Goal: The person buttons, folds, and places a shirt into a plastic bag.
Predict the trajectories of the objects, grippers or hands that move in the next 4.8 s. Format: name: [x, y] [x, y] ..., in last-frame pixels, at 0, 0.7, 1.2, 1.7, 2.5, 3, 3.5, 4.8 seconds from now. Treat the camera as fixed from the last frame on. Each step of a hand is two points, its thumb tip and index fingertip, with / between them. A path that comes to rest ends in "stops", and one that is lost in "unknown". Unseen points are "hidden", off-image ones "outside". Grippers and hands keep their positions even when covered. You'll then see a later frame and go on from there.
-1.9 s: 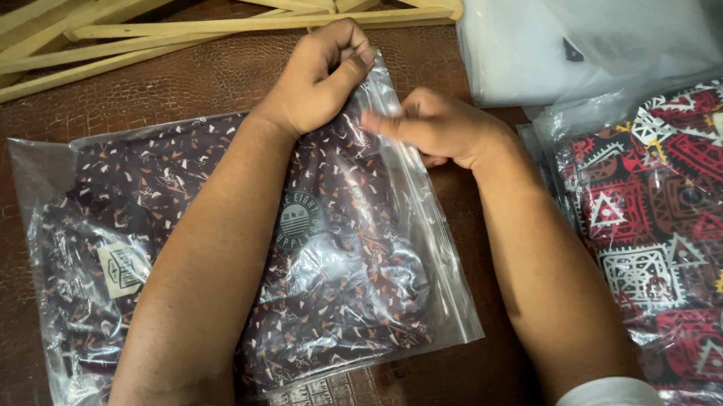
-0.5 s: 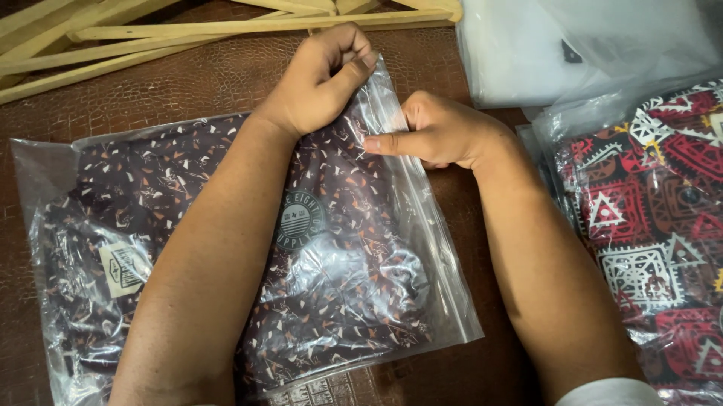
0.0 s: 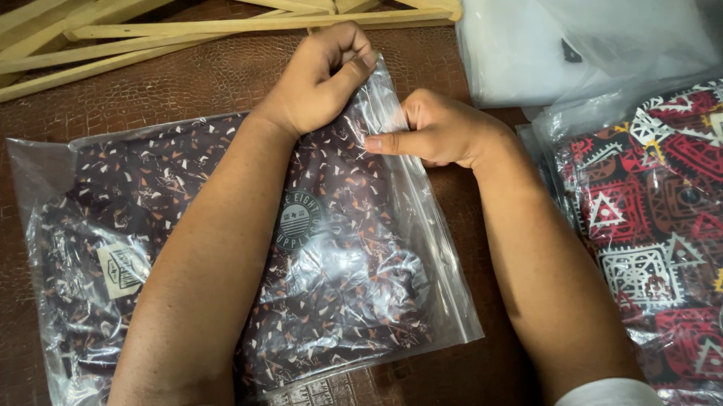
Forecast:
right hand: [377, 153]/[405, 159] [376, 145]/[396, 159] [379, 160]/[390, 164] [385, 179]/[412, 174] [382, 160]/[414, 164] [376, 143]/[410, 155] [375, 137]/[412, 150] [387, 180]/[423, 177]

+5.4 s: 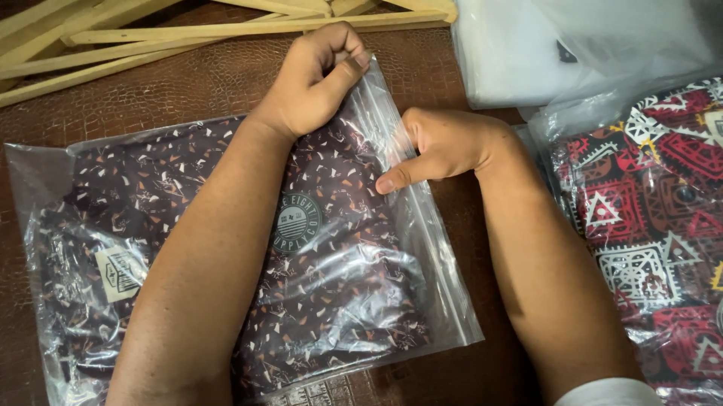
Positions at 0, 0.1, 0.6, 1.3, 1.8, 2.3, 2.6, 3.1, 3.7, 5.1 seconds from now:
left hand: [362, 61]/[358, 71] [362, 62]/[359, 71] [362, 63]/[359, 70] [361, 61]/[359, 69] [356, 60]/[357, 66] [351, 57]/[354, 62] [348, 58]/[355, 61] stops
right hand: [390, 191]/[417, 185] [390, 191]/[419, 185] [396, 205]/[415, 191] [403, 217]/[423, 200] [404, 218]/[426, 201] [399, 217]/[428, 202] [395, 210]/[421, 205] [410, 226]/[420, 204] [397, 223]/[423, 205] [387, 190]/[418, 187]

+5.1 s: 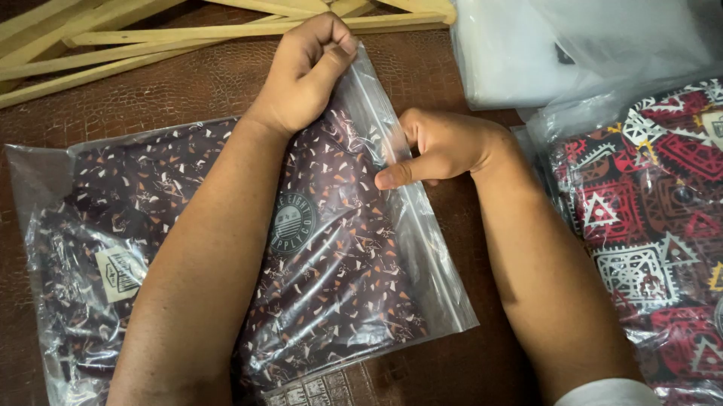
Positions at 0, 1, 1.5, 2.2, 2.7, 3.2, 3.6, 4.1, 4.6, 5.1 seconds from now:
clear zip bag with maroon patterned shirt: [270, 239] [273, 239] [273, 240] [272, 241] [271, 242] [267, 245] [275, 247] [269, 248] [271, 256] [265, 257]
left hand: [346, 54]/[351, 59] [355, 58]/[357, 66] [353, 59]/[355, 66] [357, 60]/[357, 69] [384, 87]/[368, 92] [378, 93]/[368, 97] [376, 104]/[376, 101] [375, 92]/[365, 95] [381, 106]/[364, 107] [377, 107]/[367, 100]
right hand: [386, 186]/[416, 183] [379, 160]/[423, 167] [374, 153]/[407, 171] [374, 145]/[414, 162] [373, 121]/[393, 160] [371, 120]/[403, 149] [372, 123]/[404, 152] [410, 232]/[409, 226] [412, 265]/[416, 262] [419, 210]/[437, 242]

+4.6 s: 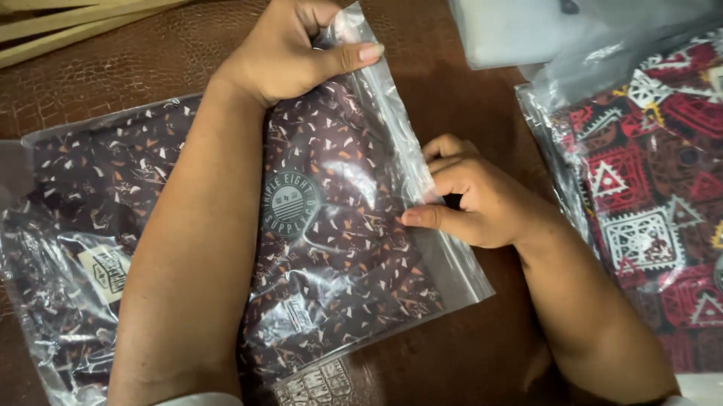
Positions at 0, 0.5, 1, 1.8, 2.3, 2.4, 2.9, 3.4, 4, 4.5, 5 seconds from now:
right hand: [409, 226]/[412, 224] [415, 170]/[434, 202] [397, 184]/[428, 204] [397, 205]/[405, 202] [396, 171]/[415, 197] [396, 174]/[417, 195] [394, 200]/[426, 206] [398, 215]/[407, 211] [403, 229]/[422, 223] [403, 232]/[424, 224] [407, 240]/[438, 230]

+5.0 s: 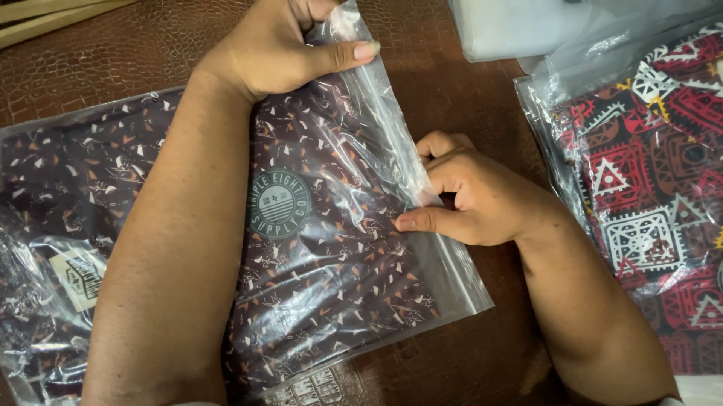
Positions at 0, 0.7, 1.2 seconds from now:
right hand: [406, 235]/[438, 224] [411, 246]/[421, 230] [417, 255]/[419, 234]

